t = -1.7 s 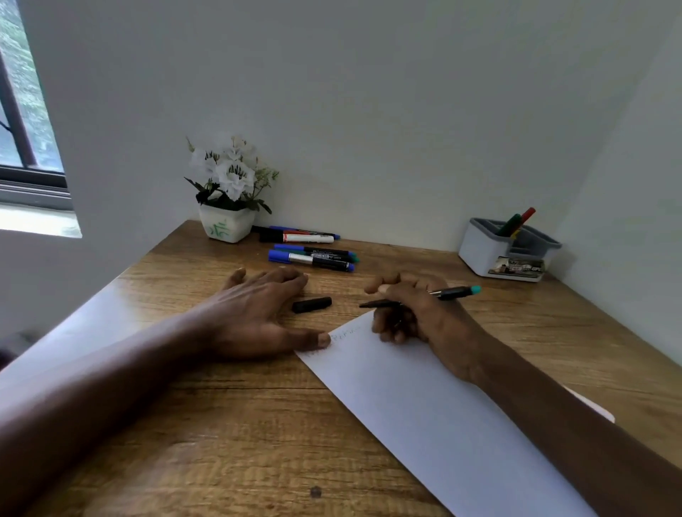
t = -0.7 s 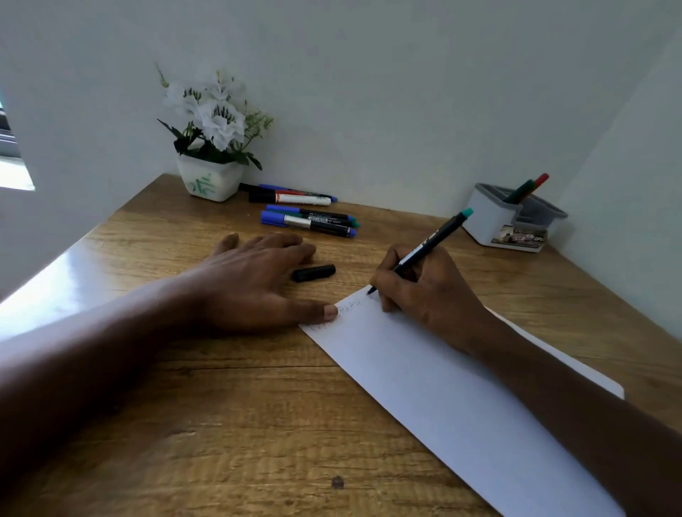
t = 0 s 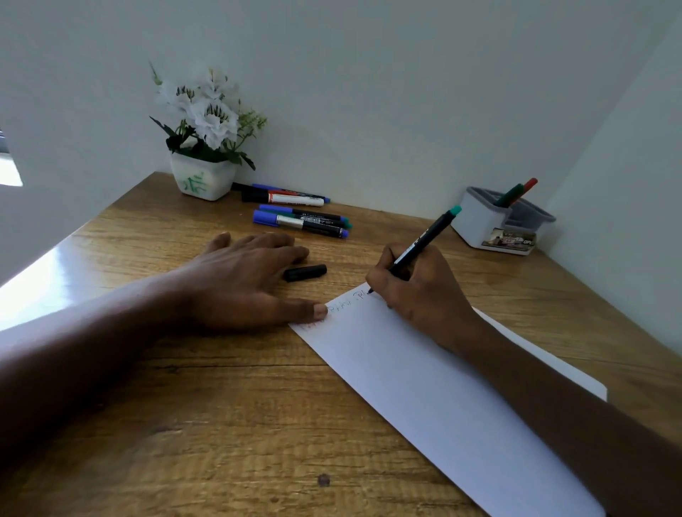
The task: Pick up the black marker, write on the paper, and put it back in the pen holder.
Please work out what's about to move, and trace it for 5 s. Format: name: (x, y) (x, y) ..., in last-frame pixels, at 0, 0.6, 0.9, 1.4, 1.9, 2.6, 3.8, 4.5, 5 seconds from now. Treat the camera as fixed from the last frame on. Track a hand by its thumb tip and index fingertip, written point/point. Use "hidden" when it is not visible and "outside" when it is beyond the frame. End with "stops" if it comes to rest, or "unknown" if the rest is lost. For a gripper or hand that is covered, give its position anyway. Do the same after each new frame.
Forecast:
black marker with teal end: (417, 248) (418, 248) (420, 249) (422, 250) (426, 248) (429, 247) (440, 251) (427, 257) (439, 240)
black marker cap: (305, 273) (305, 273) (305, 273) (305, 273) (305, 273) (305, 273) (319, 262) (343, 269) (360, 250)
left hand: (323, 305)/(312, 248) (324, 306)/(312, 249) (324, 306)/(313, 249) (325, 306)/(314, 250) (325, 305)/(314, 249) (324, 304)/(314, 250) (312, 262)/(322, 258) (336, 272)/(340, 269) (351, 254)/(352, 251)
right hand: (371, 265)/(381, 283) (373, 272)/(381, 284) (373, 267)/(382, 283) (375, 270)/(384, 283) (380, 268)/(389, 281) (384, 265)/(390, 281) (397, 256)/(385, 254) (365, 262)/(379, 265) (391, 238)/(381, 242)

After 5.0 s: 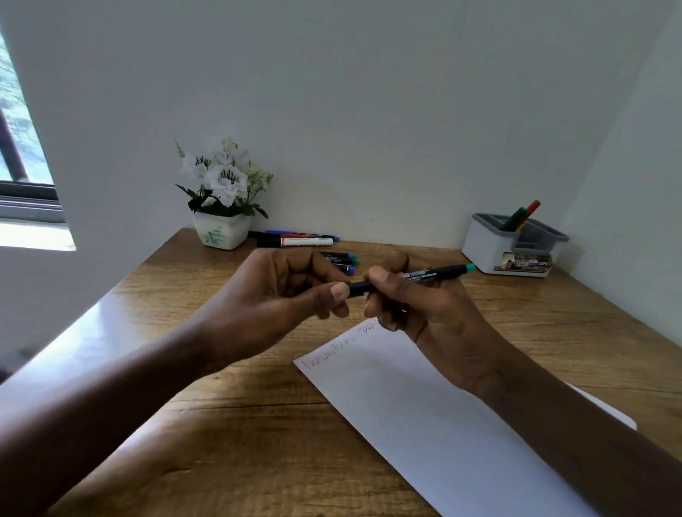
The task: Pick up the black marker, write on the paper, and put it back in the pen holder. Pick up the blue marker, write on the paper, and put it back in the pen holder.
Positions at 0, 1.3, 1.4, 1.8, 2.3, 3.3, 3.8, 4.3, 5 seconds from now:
black marker with teal end: (413, 278) (521, 173) (515, 184) (513, 219) (503, 220) stops
black marker cap: (355, 289) (537, 144) (530, 155) hidden hidden hidden hidden hidden hidden
thick blue marker: (343, 269) (343, 269) (343, 269) (343, 269) (343, 269) (365, 263) (363, 303) (374, 302) (421, 271)
blue marker cap: (276, 262) (276, 262) (276, 262) (276, 262) (276, 262) (331, 248) (325, 298) (316, 286) (313, 311)
left hand: (342, 294)/(346, 291) (343, 343)/(342, 293) (339, 341)/(341, 293) (339, 341)/(342, 292) (341, 343)/(341, 291) (325, 289)/(316, 223) (323, 300)/(333, 286) (314, 288)/(324, 278) (319, 313)/(309, 282)
right hand: (378, 277)/(370, 281) (518, 171)/(538, 129) (513, 180)/(529, 144) (502, 219)/(506, 214) (366, 234)/(364, 232) (376, 273)/(358, 255) (346, 307)/(342, 301) (362, 302)/(357, 303) (420, 265)/(383, 259)

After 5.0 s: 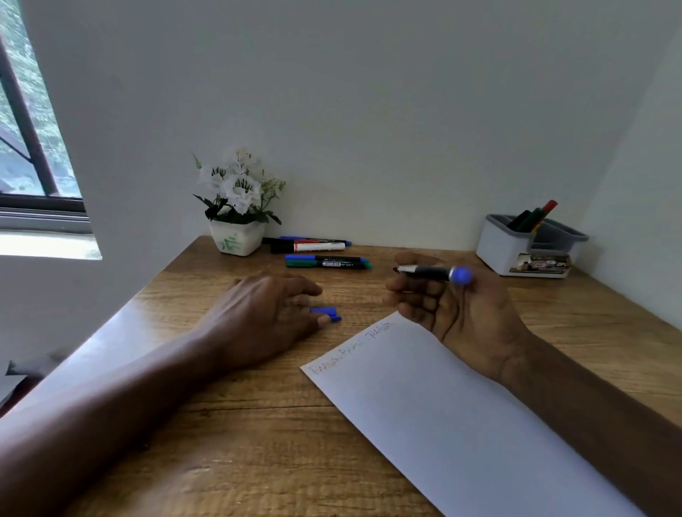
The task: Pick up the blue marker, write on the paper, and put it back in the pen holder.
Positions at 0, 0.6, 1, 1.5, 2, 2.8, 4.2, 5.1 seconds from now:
thick blue marker: (432, 273) (441, 294) (433, 281) (432, 285) (434, 285) (436, 285) (444, 281) (456, 273)
left hand: (332, 316)/(321, 286) (342, 340)/(315, 284) (339, 342)/(318, 287) (344, 341)/(318, 287) (341, 341)/(318, 288) (339, 342)/(318, 289) (337, 344)/(320, 291) (330, 311)/(331, 285)
right hand: (430, 267)/(394, 262) (398, 309)/(396, 304) (397, 302)/(410, 314) (392, 306)/(406, 313) (396, 305)/(411, 313) (398, 303)/(413, 313) (411, 299)/(418, 307) (421, 270)/(410, 274)

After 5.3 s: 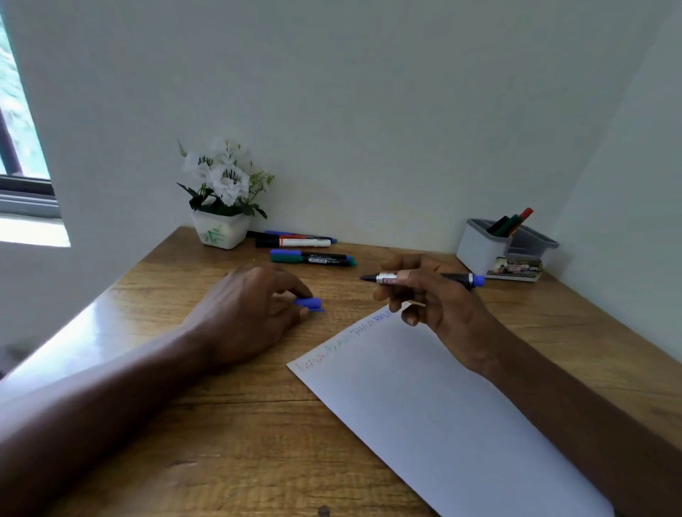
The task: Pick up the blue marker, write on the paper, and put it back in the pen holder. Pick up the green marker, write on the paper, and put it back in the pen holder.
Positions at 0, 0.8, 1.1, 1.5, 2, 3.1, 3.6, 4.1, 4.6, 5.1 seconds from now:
thick blue marker: (424, 279) (401, 291) (401, 290) (412, 274) (424, 271) hidden (506, 217) stops
blue marker cap: (309, 305) (336, 299) (342, 294) (349, 269) (441, 226) hidden (513, 206) stops
green marker with black barrel: (317, 260) (317, 260) (317, 260) (317, 260) (317, 260) (317, 260) (317, 260) (312, 262) (397, 245) (380, 332)
green marker cap: (286, 259) (286, 259) (286, 259) (286, 259) (286, 259) (286, 259) (286, 259) (290, 261) (376, 217) (343, 323)
left hand: (309, 306)/(314, 292) (327, 302)/(342, 295) (329, 296)/(341, 305) (342, 305)/(342, 263) (333, 338)/(324, 284) (336, 336)/(326, 286) (335, 337)/(324, 286) (335, 338)/(324, 286) (333, 333)/(324, 282) (330, 307)/(343, 279)
right hand: (401, 274)/(383, 273) (378, 290)/(375, 295) (380, 289)/(379, 297) (389, 264)/(372, 264) (426, 253)/(442, 221) (511, 193)/(512, 178) (328, 250)/(323, 240) (314, 261)/(310, 253) (390, 250)/(387, 236) (359, 331)/(342, 307)

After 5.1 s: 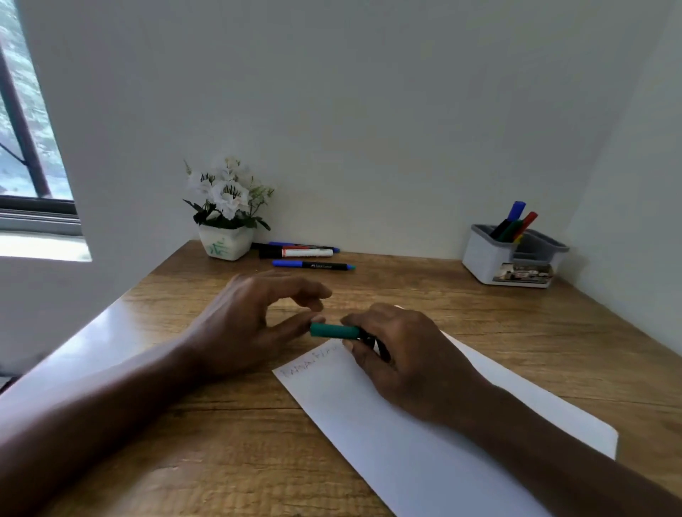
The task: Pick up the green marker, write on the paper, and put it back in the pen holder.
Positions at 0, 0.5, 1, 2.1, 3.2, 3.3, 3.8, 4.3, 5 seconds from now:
green marker with black barrel: (370, 340) (374, 337) (377, 332) (445, 307) (424, 280) (428, 277) stops
green marker cap: (334, 332) (334, 324) (334, 316) (296, 314) stops
left hand: (318, 315)/(332, 287) (327, 330)/(338, 309) (323, 319)/(330, 304) (312, 337)/(297, 293) (308, 341)/(301, 293) stops
right hand: (347, 339)/(334, 315) (351, 331)/(335, 314) (349, 321)/(340, 306) (408, 288)/(389, 302) (393, 304)/(391, 312) (396, 300)/(396, 309) stops

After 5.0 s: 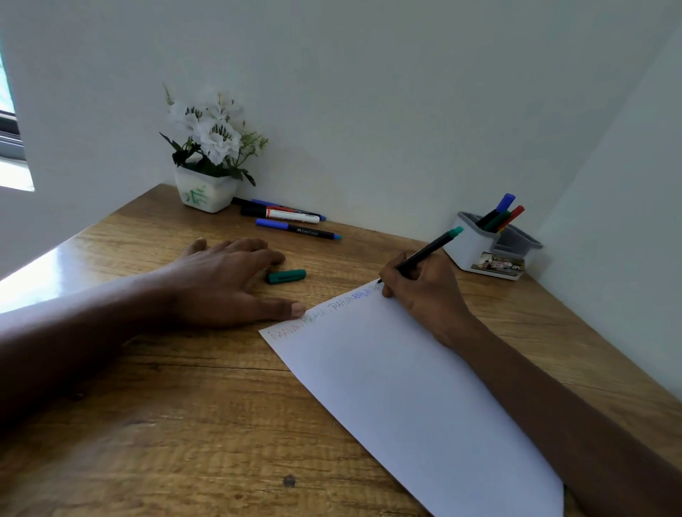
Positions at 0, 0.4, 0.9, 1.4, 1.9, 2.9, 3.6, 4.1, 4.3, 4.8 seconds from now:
green marker with black barrel: (422, 254) (426, 253) (426, 251) (425, 253) (434, 252) (427, 253) (440, 256) (413, 270) (401, 278) (390, 287)
green marker cap: (286, 276) (286, 276) (286, 276) (286, 276) (286, 276) (286, 276) (292, 274) (302, 258) (310, 271) (329, 287)
left hand: (302, 302)/(289, 256) (302, 301)/(289, 255) (302, 302)/(289, 256) (300, 302)/(288, 256) (300, 301)/(289, 256) (298, 302)/(290, 257) (302, 279)/(300, 253) (293, 266)/(306, 257) (300, 276)/(314, 265) (316, 286)/(326, 292)
right hand: (387, 274)/(386, 280) (390, 269)/(391, 276) (388, 270)/(391, 277) (389, 270)/(390, 278) (396, 262)/(394, 274) (391, 268)/(392, 275) (407, 243)/(386, 244) (393, 261)/(362, 258) (380, 271)/(354, 270) (347, 281)/(353, 290)

